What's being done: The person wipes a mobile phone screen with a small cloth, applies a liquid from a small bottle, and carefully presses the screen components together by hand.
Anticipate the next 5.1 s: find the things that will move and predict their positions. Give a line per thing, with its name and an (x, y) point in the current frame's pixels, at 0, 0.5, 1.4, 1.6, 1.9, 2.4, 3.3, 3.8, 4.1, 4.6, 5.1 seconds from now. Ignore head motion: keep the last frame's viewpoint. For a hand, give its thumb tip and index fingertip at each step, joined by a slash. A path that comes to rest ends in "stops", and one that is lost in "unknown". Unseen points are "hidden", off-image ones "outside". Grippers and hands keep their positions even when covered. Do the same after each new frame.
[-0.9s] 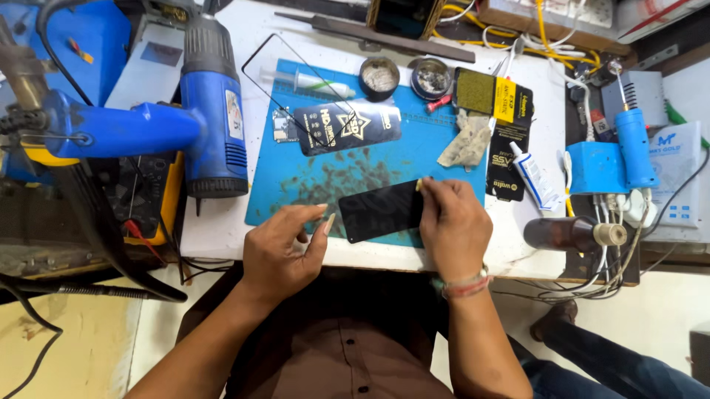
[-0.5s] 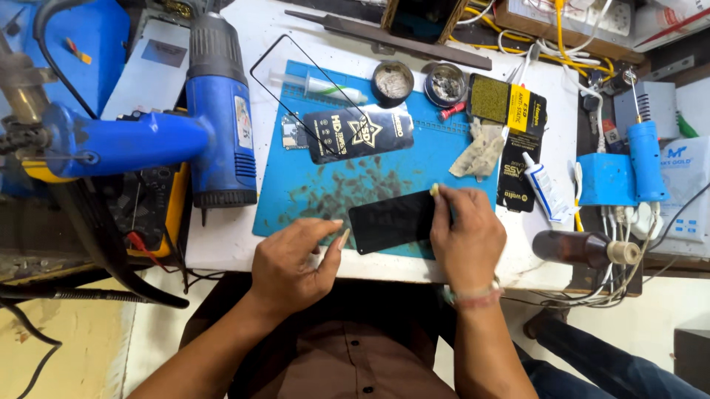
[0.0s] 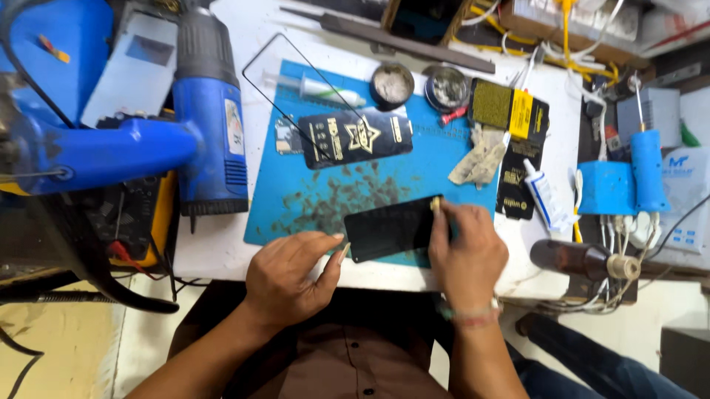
small yellow cloth: (436, 204) (381, 211) (428, 203) (340, 242) (419, 215) (380, 263) (392, 280) (396, 282) (394, 283) (396, 301) (398, 312)
left hand: (338, 253)/(336, 237) (333, 248)/(328, 230) (326, 247)/(320, 231) (321, 246)/(317, 230) (323, 248)/(318, 231) (358, 283)/(364, 248) (380, 291)/(395, 267) (375, 288)/(393, 272) (379, 295)/(391, 274) (379, 302)/(378, 287) (390, 329)/(398, 307)
right hand: (439, 211)/(444, 206) (384, 217)/(388, 213) (431, 206)/(437, 202) (348, 251)/(350, 243) (422, 217)/(427, 215) (392, 275)/(392, 260) (421, 287)/(420, 260) (404, 282)/(397, 262) (403, 285)/(396, 269) (399, 313)/(394, 291) (395, 322)/(390, 311)

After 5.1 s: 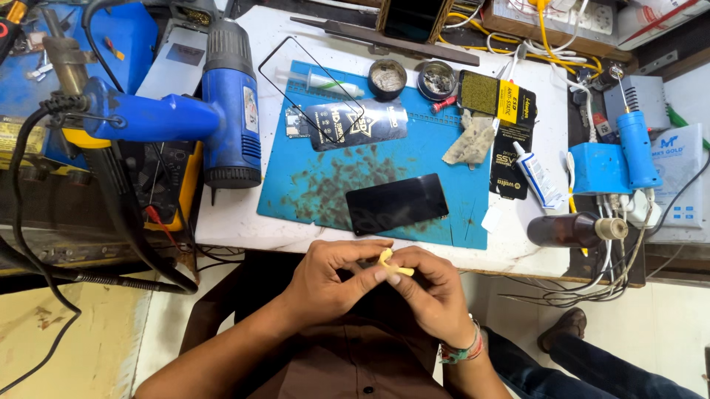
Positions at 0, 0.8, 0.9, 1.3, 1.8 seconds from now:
small yellow cloth: (393, 264) (394, 272) (400, 269) (413, 280) (476, 289)
left hand: (383, 273)/(391, 255) (380, 272)/(385, 260) (387, 278)/(395, 265) (393, 301)/(413, 279) (443, 304)/(459, 276)
right hand: (391, 277)/(387, 267) (394, 284)/(395, 270) (398, 276)/(405, 262) (408, 291)/(417, 275) (478, 297)/(485, 284)

